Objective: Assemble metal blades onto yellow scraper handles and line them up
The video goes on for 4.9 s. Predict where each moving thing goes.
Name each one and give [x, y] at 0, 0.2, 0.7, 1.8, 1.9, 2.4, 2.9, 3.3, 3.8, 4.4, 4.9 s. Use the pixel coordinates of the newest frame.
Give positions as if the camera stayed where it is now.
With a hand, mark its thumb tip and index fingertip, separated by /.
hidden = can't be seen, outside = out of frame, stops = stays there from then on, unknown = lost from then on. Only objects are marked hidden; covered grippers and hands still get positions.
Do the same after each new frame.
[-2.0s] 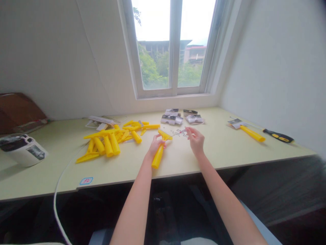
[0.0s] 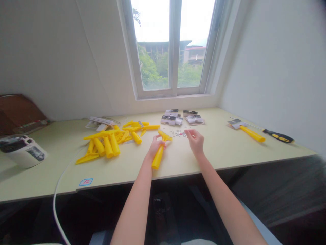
yellow scraper with fitted blade: [160, 152] [160, 152] [160, 151] [159, 152] [159, 152] [157, 147] [157, 148] [158, 149] [158, 148] [155, 143] [153, 140]
small clear-handled screwdriver: [182, 133] [182, 133] [181, 134] [182, 134] [182, 134] [200, 131] [198, 133] [200, 137] stops
black and white card sleeve: [172, 120] [172, 120] [172, 120] [172, 120] [172, 120] [172, 120] [172, 120] [172, 120] [169, 119] [174, 119] [176, 138]
left hand: [165, 142]/[161, 135] [165, 142]/[161, 135] [164, 142]/[161, 135] [164, 142]/[161, 135] [164, 142]/[161, 135] [160, 139]/[158, 135] [160, 140]/[158, 136] [160, 140]/[157, 137] [158, 139]/[159, 135] [150, 136]/[151, 132] [146, 135]/[147, 130]
right hand: [186, 131]/[185, 133] [186, 131]/[186, 133] [187, 130]/[186, 132] [186, 131]/[186, 133] [186, 131]/[185, 133] [202, 131]/[202, 131] [197, 134]/[196, 134] [173, 124]/[173, 124] [173, 119]/[173, 119] [184, 125]/[186, 122] [186, 134]/[183, 133]

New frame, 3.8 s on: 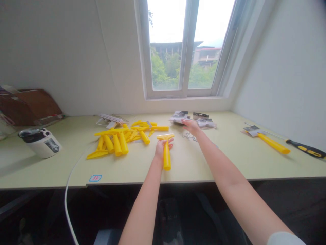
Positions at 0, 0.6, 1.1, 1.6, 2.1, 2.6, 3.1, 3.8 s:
yellow scraper with fitted blade: [167, 150] [163, 145] [161, 142] [169, 143] [172, 140] [180, 144] [186, 148] [183, 142]
black and white card sleeve: [179, 120] [186, 121] [188, 142] [184, 147] [189, 140] [183, 142] [181, 142] [167, 136]
left hand: [167, 141]/[168, 137] [159, 137]/[160, 133] [155, 136]/[156, 131] [163, 136]/[163, 133] [166, 135]/[168, 135] [173, 138]/[176, 136] [177, 143]/[178, 141] [159, 133]/[165, 133]
right hand: [183, 121]/[183, 121] [195, 128]/[198, 126] [197, 138]/[195, 137] [189, 142]/[185, 142] [194, 136]/[190, 137] [191, 138]/[189, 139] [189, 142]/[187, 136] [192, 150]/[187, 143]

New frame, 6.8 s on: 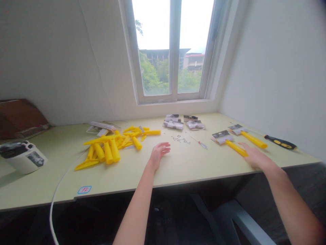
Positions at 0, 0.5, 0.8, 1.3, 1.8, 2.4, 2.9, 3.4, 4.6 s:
yellow scraper handle: [135, 142] [135, 142] [134, 141] [129, 140] [165, 136] [175, 146] [173, 158] [173, 157] [170, 166]
metal scraper blade: hidden hidden hidden hidden [132, 147] hidden hidden [142, 141] [152, 149]
left hand: [166, 147]/[169, 144] [148, 145]/[148, 141] [141, 145]/[139, 141] [133, 143]/[131, 139] [149, 141]/[154, 139] [138, 148]/[138, 144] [143, 148]/[144, 146] [146, 142]/[146, 140] [154, 145]/[155, 144]

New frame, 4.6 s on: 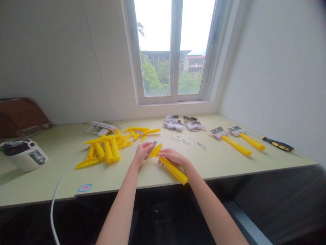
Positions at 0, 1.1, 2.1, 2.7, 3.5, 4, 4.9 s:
yellow scraper handle: [169, 165] [170, 171] [163, 172] [157, 167] [144, 164] [137, 159] [142, 164]
metal scraper blade: [151, 149] [158, 149] [160, 146] [159, 143] [143, 143] [136, 141] [145, 142]
yellow plastic clamp plate: [144, 138] [144, 138] [144, 138] [144, 138] [144, 138] [144, 138] [156, 149]
left hand: [154, 145]/[155, 144] [160, 150]/[161, 149] [154, 145]/[155, 147] [154, 142]/[161, 147] [141, 141]/[143, 146] [130, 142]/[132, 145] [143, 140]/[143, 144]
right hand: [159, 155]/[158, 160] [160, 149]/[160, 154] [166, 147]/[165, 149] [166, 147]/[165, 150] [160, 146]/[158, 147] [141, 148]/[140, 145] [158, 150]/[154, 148]

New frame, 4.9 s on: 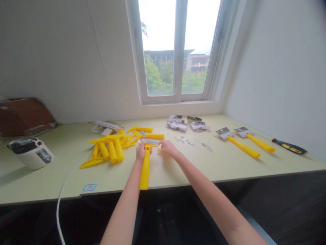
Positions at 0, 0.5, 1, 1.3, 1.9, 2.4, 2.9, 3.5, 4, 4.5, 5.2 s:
yellow scraper handle: [146, 165] [149, 168] [149, 169] [150, 169] [150, 169] [151, 171] [160, 174] [166, 175] stops
metal scraper blade: [150, 142] [155, 144] [157, 145] [157, 145] [154, 144] [154, 146] [156, 149] hidden hidden hidden hidden
yellow plastic clamp plate: [160, 149] [174, 137] [161, 141] [165, 135] [159, 145] [158, 145] [160, 147] [160, 149] stops
left hand: [147, 140]/[147, 144] [154, 143]/[154, 146] [155, 143]/[155, 146] [155, 143]/[155, 147] [156, 144]/[156, 147] [152, 145]/[154, 146] [151, 147]/[155, 149] [154, 149]/[158, 152] [156, 149]/[160, 151] stops
right hand: [162, 151]/[158, 148] [174, 135]/[175, 134] [164, 144]/[166, 145] [167, 140]/[164, 142] [163, 146]/[160, 147] [162, 146]/[161, 151] [165, 148]/[164, 152] [166, 150]/[163, 150] stops

